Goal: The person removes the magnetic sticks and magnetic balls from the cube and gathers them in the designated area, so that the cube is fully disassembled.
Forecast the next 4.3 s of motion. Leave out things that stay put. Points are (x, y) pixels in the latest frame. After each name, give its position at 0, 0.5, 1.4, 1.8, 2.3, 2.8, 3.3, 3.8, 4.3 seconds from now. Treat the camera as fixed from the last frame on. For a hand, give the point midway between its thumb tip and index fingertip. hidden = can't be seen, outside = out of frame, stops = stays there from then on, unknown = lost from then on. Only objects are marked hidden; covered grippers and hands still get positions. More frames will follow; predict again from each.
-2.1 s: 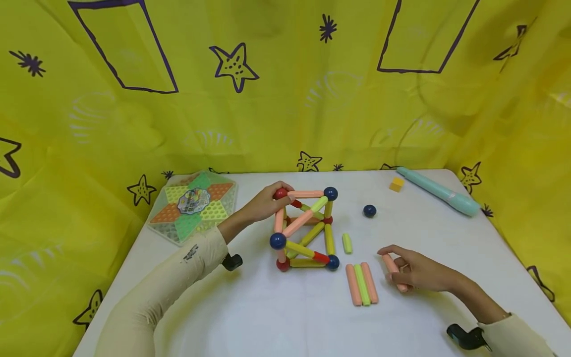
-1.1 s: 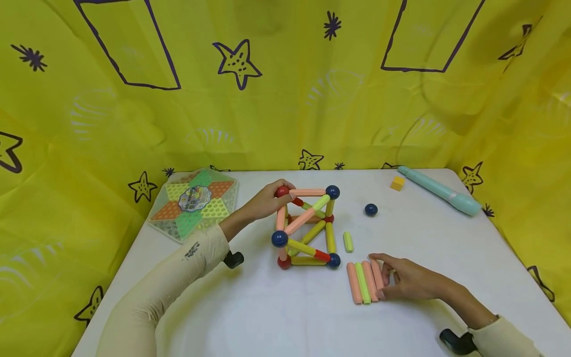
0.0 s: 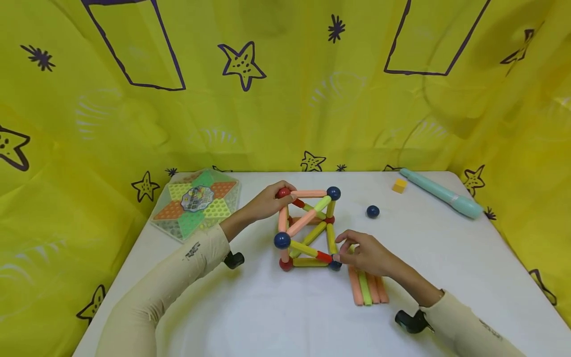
short light green magnetic stick: (322, 204) (322, 204) (320, 209) (327, 208) (336, 208) (342, 203) (341, 200) (348, 208) (371, 238)
right hand: (341, 250) (321, 212) (317, 216) (320, 216) (337, 209) (344, 203) (342, 200) (348, 205) (367, 240)

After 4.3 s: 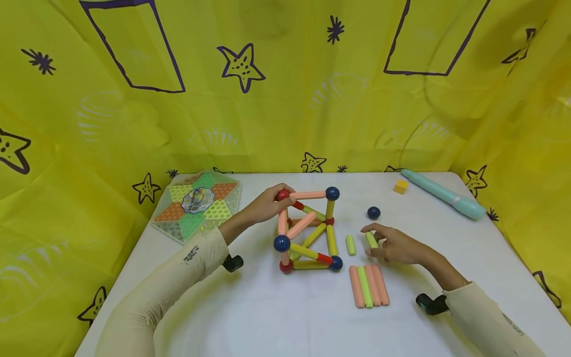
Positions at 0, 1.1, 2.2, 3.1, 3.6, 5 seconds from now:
short light green magnetic stick: (371, 240) (357, 243) stops
long pink magnetic stick: (301, 226) (301, 226) (302, 226) (303, 236) (303, 237) (379, 256)
right hand: (368, 242) (357, 248) (314, 226) (301, 243) (297, 246) (375, 255)

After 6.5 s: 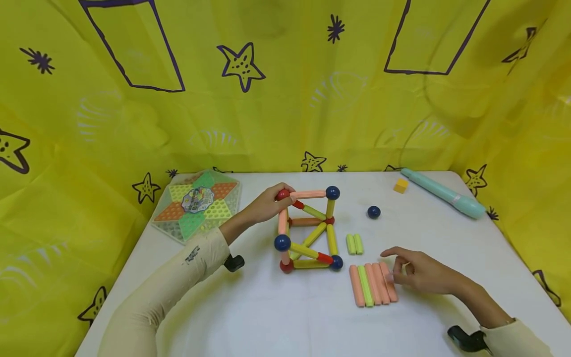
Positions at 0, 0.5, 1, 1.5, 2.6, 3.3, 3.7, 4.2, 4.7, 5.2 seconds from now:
short red magnetic stick: (325, 258) (325, 258) (322, 257) (323, 256) (331, 248) (355, 230) (373, 237) (370, 243) (365, 243) (366, 243)
right hand: (388, 267) (334, 256) (318, 263) (319, 258) (333, 257) (356, 229) (375, 241) (372, 246) (369, 244) (341, 245)

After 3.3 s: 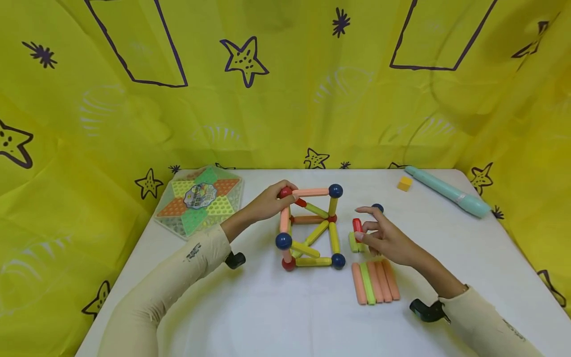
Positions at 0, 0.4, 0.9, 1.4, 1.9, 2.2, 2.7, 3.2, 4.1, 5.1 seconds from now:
short red magnetic stick: (358, 228) (376, 235) (373, 241) stops
long yellow magnetic stick: (305, 249) (305, 249) (305, 249) (305, 249) (305, 249) (305, 250) (304, 246) (309, 243) (395, 256) (403, 284)
right hand: (359, 228) (379, 239) (375, 244) (372, 242) (344, 243) (307, 254) (296, 253) (302, 254) (385, 253) (397, 266)

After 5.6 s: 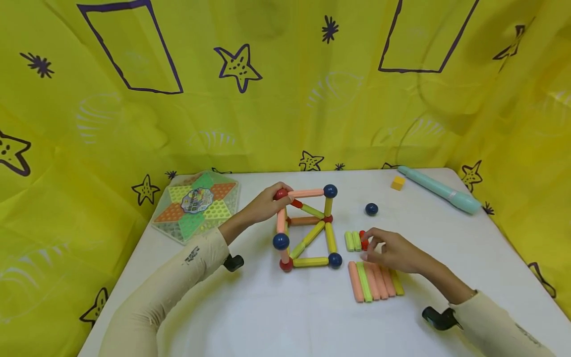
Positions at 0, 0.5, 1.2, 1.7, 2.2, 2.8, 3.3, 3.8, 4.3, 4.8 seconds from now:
magnetic stick and ball cube: (307, 230) (295, 228) (279, 232) stops
blue magnetic ball: (330, 191) (309, 185) (312, 229) stops
left hand: (297, 197) (279, 196) (260, 231) (248, 196) (270, 189) stops
right hand: (367, 251) (333, 244) (305, 212) (329, 218) (319, 234) (309, 234) stops

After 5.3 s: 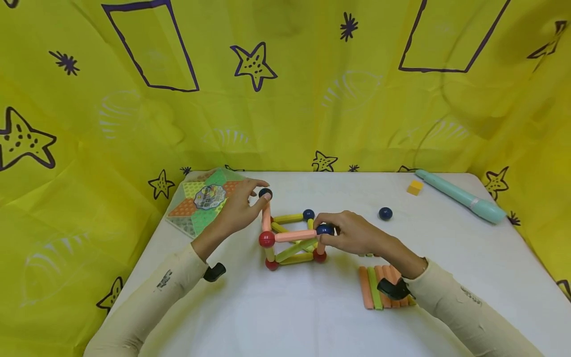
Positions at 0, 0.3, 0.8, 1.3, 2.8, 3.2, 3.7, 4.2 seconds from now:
left hand: (274, 192) (277, 221) (292, 242) stops

